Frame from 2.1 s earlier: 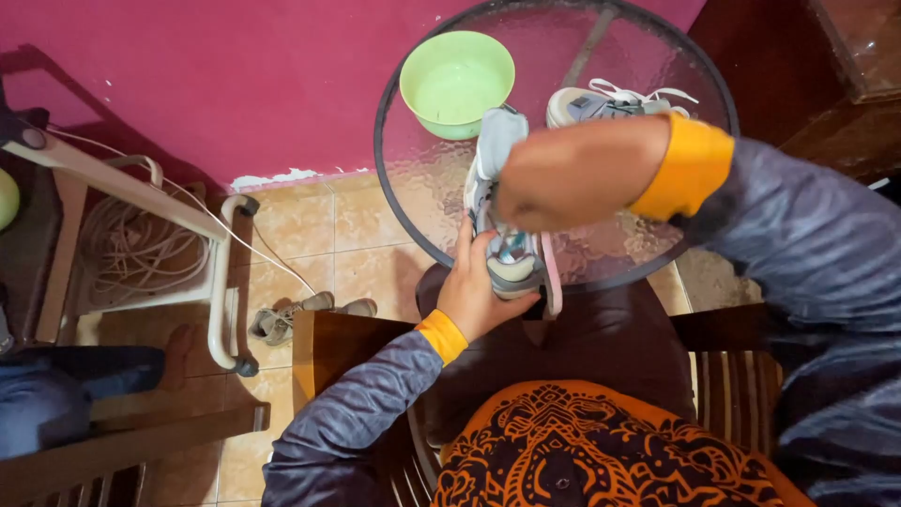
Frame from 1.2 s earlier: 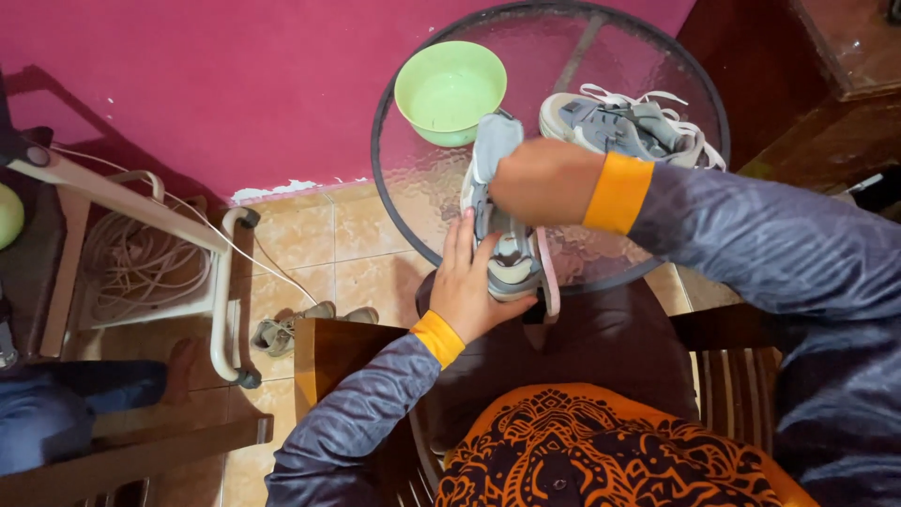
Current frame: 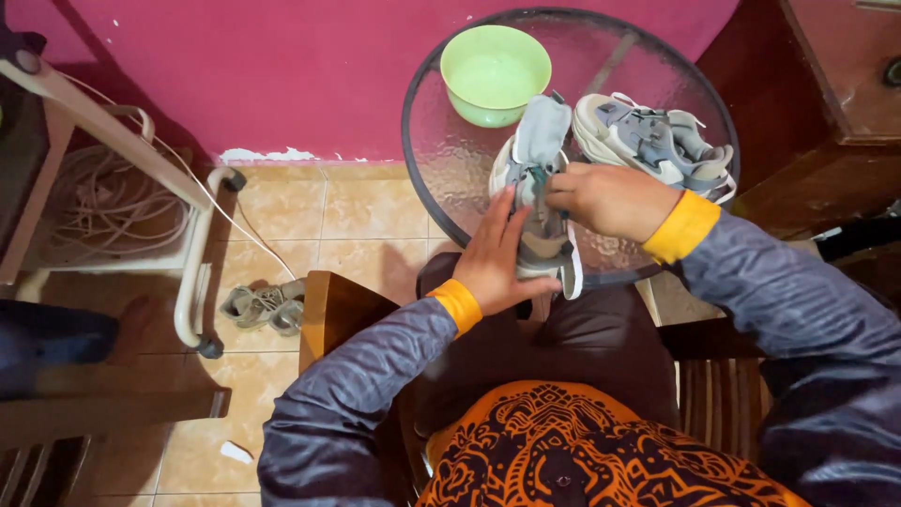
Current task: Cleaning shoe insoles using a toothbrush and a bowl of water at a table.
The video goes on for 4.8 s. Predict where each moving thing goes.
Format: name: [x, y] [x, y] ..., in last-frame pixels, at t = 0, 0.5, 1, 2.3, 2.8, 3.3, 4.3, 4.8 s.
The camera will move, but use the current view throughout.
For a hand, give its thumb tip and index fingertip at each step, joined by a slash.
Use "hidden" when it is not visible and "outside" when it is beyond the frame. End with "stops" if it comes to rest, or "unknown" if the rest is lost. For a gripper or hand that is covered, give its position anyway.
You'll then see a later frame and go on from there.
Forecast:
blue toothbrush: [546, 180] [555, 200] [577, 200] [790, 236] [742, 221] [719, 151] stops
white insole: [572, 261] [572, 261] [572, 261] [572, 261] [572, 261] [606, 212] [568, 207] [536, 224]
left hand: [560, 287]/[528, 207] [541, 259]/[527, 212] [541, 259]/[524, 211] [539, 251]/[535, 207] [537, 253]/[532, 208] [510, 235]/[528, 209] stops
right hand: [558, 215]/[555, 205] [569, 238]/[570, 233] [563, 225]/[562, 212] [692, 257]/[700, 269] [645, 257]/[676, 241] [599, 275]/[590, 254] [553, 281]/[526, 248] [568, 211]/[537, 210]

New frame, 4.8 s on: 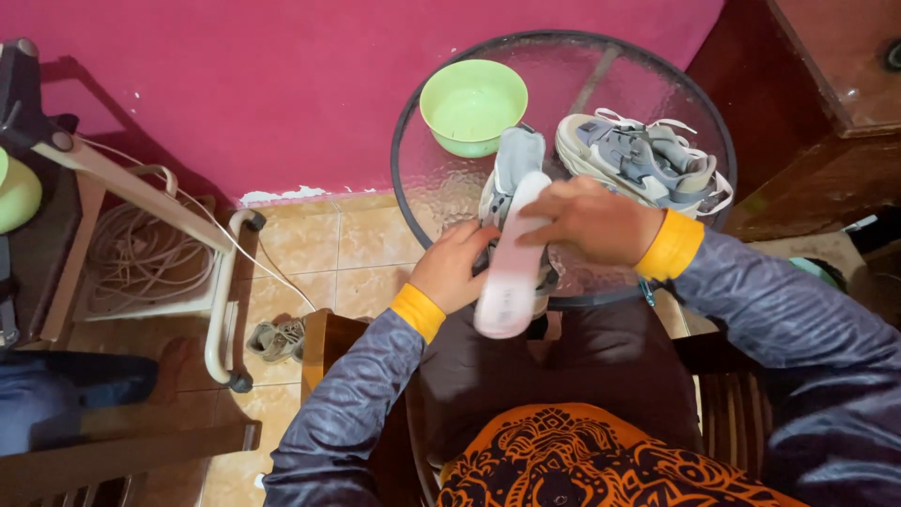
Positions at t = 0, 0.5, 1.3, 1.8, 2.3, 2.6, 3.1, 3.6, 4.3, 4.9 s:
gray and white sneaker: [510, 211] [521, 224] [521, 223] [517, 220] [520, 224] stops
white insole: [514, 258] [524, 248] [523, 243] [516, 227] [525, 227] [529, 228] [523, 226] [518, 224] [519, 226] [527, 222]
left hand: [502, 269]/[499, 234] [505, 265]/[498, 236] [505, 268]/[499, 234] [505, 270]/[498, 235] [508, 277]/[498, 234] [523, 287]/[508, 234] [522, 294]/[519, 259] [521, 293]/[514, 261] stops
right hand: [552, 238]/[520, 240] [555, 252]/[537, 248] [530, 215]/[529, 217] [524, 263]/[529, 262] [548, 269]/[532, 257] [557, 294]/[532, 262] [538, 294]/[531, 275] [530, 301]/[536, 275] [534, 305]/[541, 267] [524, 295]/[526, 271]

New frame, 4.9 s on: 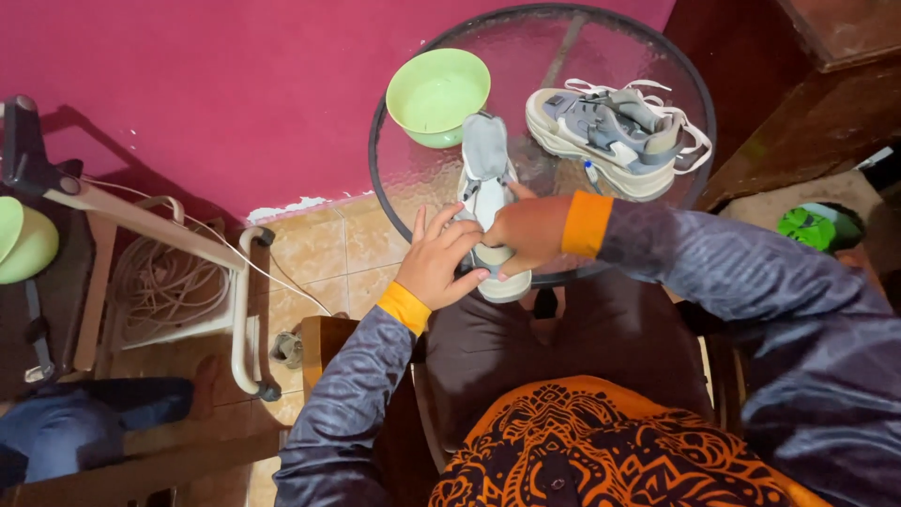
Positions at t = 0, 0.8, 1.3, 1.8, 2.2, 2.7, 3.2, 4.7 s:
gray and white sneaker: [490, 208] [490, 209] [493, 198] [491, 200] [487, 197] [486, 197] [484, 196] [479, 180]
gray and white sneaker: [604, 138] [604, 138] [604, 138] [598, 135] [604, 109] [552, 176] [558, 196] [543, 221]
left hand: [492, 274]/[482, 243] [509, 288]/[482, 226] [517, 304]/[479, 233] [516, 296]/[479, 232] [505, 291]/[470, 227] [507, 294]/[464, 226] [508, 294]/[464, 226] [534, 271]/[541, 228]

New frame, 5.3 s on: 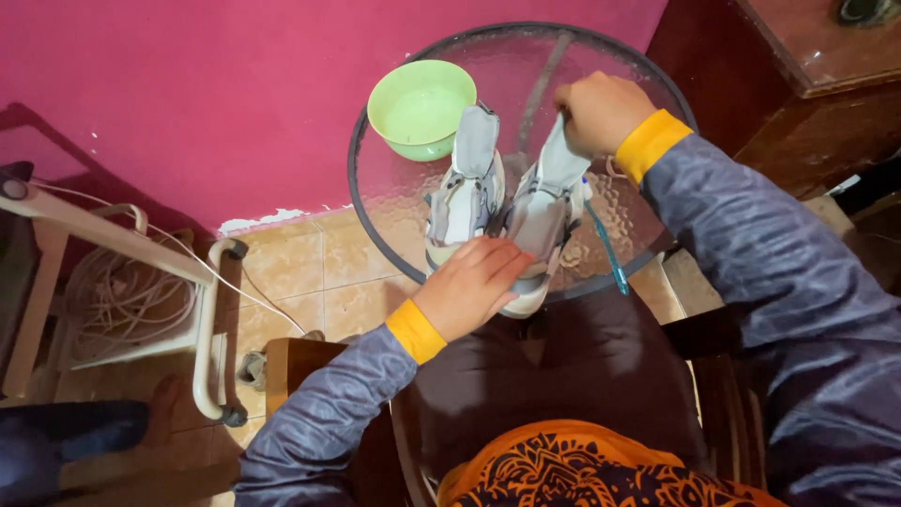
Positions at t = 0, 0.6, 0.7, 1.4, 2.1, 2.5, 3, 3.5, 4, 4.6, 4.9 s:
blue toothbrush: [604, 237] [604, 237] [604, 237] [604, 237] [604, 237] [604, 237] [604, 237] [604, 237] [604, 244] [700, 196] [768, 163]
gray and white sneaker: [542, 218] [537, 227] [536, 229] [530, 227] [532, 228] [528, 231] [532, 223] [510, 242] stops
white insole: [535, 225] hidden hidden hidden hidden [550, 180] [536, 102] [558, 177] [535, 194] [642, 228] [622, 206]
left hand: [521, 295]/[530, 257] [516, 289]/[528, 255] [515, 289]/[528, 255] [519, 288]/[530, 253] [523, 289]/[528, 255] [511, 297]/[530, 259] [519, 296]/[526, 253] [498, 266]/[487, 226] [472, 258]/[472, 235] [597, 283]/[571, 242] [593, 249]/[578, 217]
right hand: [573, 124]/[568, 117] [528, 258]/[523, 252] [531, 259]/[529, 245] [539, 245]/[523, 242] [527, 236]/[508, 245] [565, 157]/[536, 177] [568, 61]/[572, 56] [604, 142]/[599, 124] [609, 260]/[630, 248] [711, 208]/[695, 217] [773, 199]/[761, 201]

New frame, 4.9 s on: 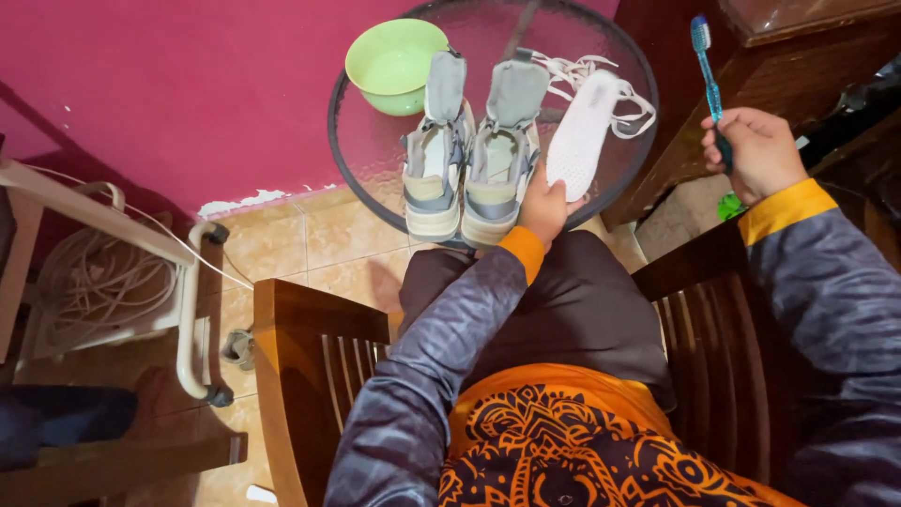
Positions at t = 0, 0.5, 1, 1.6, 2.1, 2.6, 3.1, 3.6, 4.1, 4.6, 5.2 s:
blue toothbrush: [711, 89] [668, 100] [445, 10] [420, 53] [468, 96] [520, 143] [572, 190] [576, 191] [584, 172] [560, 196] [555, 222]
white insole: [583, 135] [566, 145] [551, 188] [538, 190] [538, 184] [545, 171] [554, 171] [557, 166] [552, 177] stops
left hand: [559, 181]/[545, 156] [538, 191]/[536, 164] [524, 216]/[518, 179] [528, 219]/[527, 193] [545, 227]/[519, 182] [535, 234]/[511, 190] [540, 235]/[537, 226] [545, 248]/[543, 227] [541, 251]/[543, 227] [534, 247]/[538, 227] [529, 241]/[526, 233]
right hand: [718, 126]/[707, 128] [682, 131]/[672, 133] [502, 25]/[488, 12] [440, 28]/[443, 39] unknown

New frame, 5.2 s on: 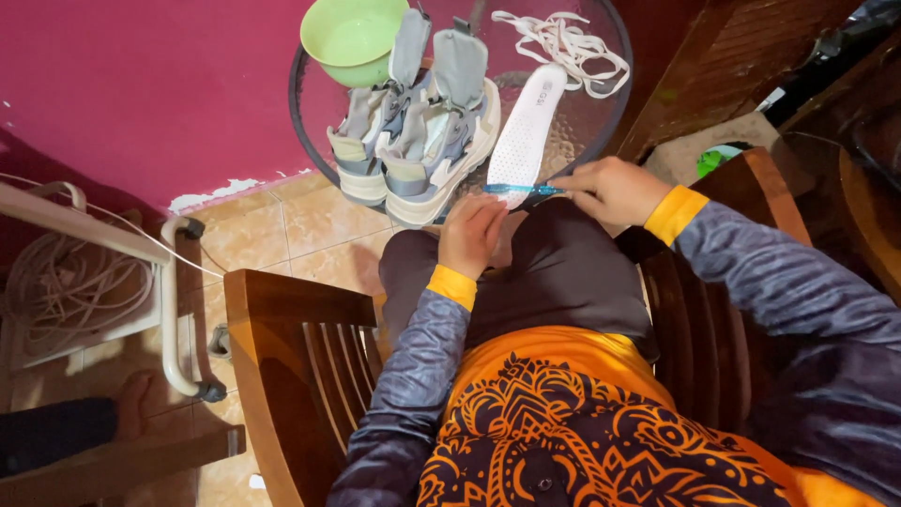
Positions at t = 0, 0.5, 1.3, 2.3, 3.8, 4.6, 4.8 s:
blue toothbrush: [535, 190] [545, 162] [545, 202] [569, 157] [562, 118] [572, 101] [557, 126]
left hand: [509, 212]/[507, 204] [506, 207]/[500, 205] [507, 208]/[498, 208] [515, 192]/[498, 179] [507, 205]/[506, 195] [512, 210]/[511, 180] [514, 211]/[513, 178]
right hand: [577, 191]/[558, 179] [586, 175]/[566, 163] [592, 202]/[566, 193] [602, 173]/[586, 161] [592, 139]/[573, 126] [599, 125]/[583, 113] [586, 134]/[571, 123]

